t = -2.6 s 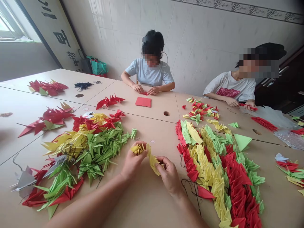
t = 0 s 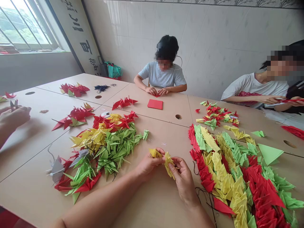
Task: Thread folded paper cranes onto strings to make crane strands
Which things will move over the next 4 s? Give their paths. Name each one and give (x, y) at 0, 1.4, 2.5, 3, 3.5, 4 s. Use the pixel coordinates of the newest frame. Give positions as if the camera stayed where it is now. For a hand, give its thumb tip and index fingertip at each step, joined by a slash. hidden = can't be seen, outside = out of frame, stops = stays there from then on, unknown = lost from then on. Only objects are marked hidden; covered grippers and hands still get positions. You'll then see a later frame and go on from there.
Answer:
short strand of yellow paper cranes: (165, 159) (165, 164) (168, 166) (166, 163) (164, 161) (165, 160)
left hand: (166, 159)/(164, 154) (166, 162)/(164, 151) (169, 165)/(165, 158) (164, 164)/(161, 153) (161, 161)/(159, 152) (163, 159)/(159, 153)

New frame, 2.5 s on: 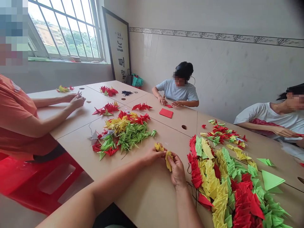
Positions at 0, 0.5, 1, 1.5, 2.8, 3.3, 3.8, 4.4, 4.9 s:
left hand: (167, 153)/(165, 149) (163, 152)/(163, 146) (162, 149)/(162, 144) (163, 148)/(162, 145) (162, 148)/(160, 146) (162, 147)/(159, 145) (163, 146)/(159, 145) (164, 149)/(161, 147) (164, 152)/(162, 149)
right hand: (168, 156)/(168, 151) (168, 155)/(167, 153) (169, 154)/(167, 153) (170, 152)/(168, 150) (169, 154)/(168, 154) (168, 154)/(168, 154) (166, 156)/(165, 157) (167, 157)/(166, 154) (165, 157)/(168, 151)

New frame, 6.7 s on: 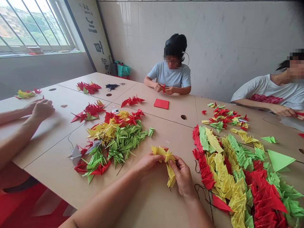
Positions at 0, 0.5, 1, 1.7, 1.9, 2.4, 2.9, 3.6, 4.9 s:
short strand of yellow paper cranes: (168, 160) (168, 161) (169, 161) (170, 162) (170, 163) (171, 167) (171, 169) (162, 153) (161, 152)
left hand: (167, 158)/(167, 150) (166, 160)/(168, 150) (168, 161)/(166, 150) (169, 162)/(164, 153) (171, 165)/(166, 154) (173, 167)/(169, 159) (177, 178)/(173, 161) (166, 153)/(159, 147) (163, 150)/(161, 148)
right hand: (170, 160)/(168, 157) (170, 161)/(168, 157) (172, 160)/(167, 156) (172, 160)/(169, 160) (172, 159)/(169, 157) (175, 157)/(173, 159) (178, 157)/(174, 156) (173, 160)/(175, 152) (171, 164)/(175, 166)

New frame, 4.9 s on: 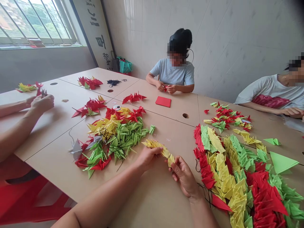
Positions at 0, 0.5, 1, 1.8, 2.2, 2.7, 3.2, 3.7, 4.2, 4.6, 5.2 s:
short strand of yellow paper cranes: (162, 150) (162, 150) (162, 149) (163, 151) (163, 151) (166, 153) (167, 156) (167, 154) stops
left hand: (163, 148)/(162, 145) (163, 147)/(159, 144) (165, 149)/(159, 144) (168, 155)/(163, 147) (166, 151)/(163, 145) (170, 155)/(169, 148) (170, 157)/(174, 151) (168, 150)/(168, 146) (168, 153)/(166, 146) stops
right hand: (171, 162)/(175, 164) (169, 161)/(173, 161) (172, 159)/(172, 156) (171, 159)/(172, 154) (172, 159)/(172, 155) (173, 159)/(172, 154) (172, 161)/(168, 155) (174, 159)/(173, 156) (172, 160)/(170, 158) (170, 162)/(169, 153) (169, 163)/(168, 162)

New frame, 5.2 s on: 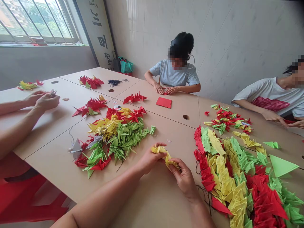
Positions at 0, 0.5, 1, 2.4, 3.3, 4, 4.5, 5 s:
left hand: (168, 153)/(166, 146) (166, 149)/(164, 145) (164, 148)/(160, 145) (165, 148)/(161, 145) (165, 147)/(161, 146) (167, 149)/(164, 147) (171, 154)/(167, 151) (168, 155)/(169, 150)
right hand: (169, 164)/(168, 163) (171, 163)/(169, 160) (166, 170)/(163, 167) (172, 166)/(170, 164) (170, 164)/(168, 161) (170, 164)/(168, 163) (171, 163)/(172, 156) (174, 161)/(173, 156)

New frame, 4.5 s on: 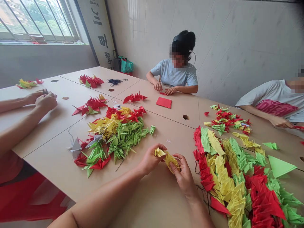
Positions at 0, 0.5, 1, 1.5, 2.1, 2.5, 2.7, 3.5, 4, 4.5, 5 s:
left hand: (170, 154)/(166, 151) (168, 155)/(168, 150) (170, 160)/(168, 152) (167, 153)/(164, 147) (168, 155)/(165, 150) (169, 158)/(166, 151) (168, 154)/(167, 144) (163, 144)/(166, 147) (164, 147)/(164, 143) stops
right hand: (170, 162)/(172, 156) (173, 161)/(172, 156) (169, 165)/(167, 159) (174, 162)/(174, 157) (168, 165)/(168, 161) (169, 163)/(168, 158) (171, 162)/(169, 158) (167, 166)/(165, 161) (167, 164)/(165, 161) (171, 164)/(168, 159) (170, 162)/(168, 159)

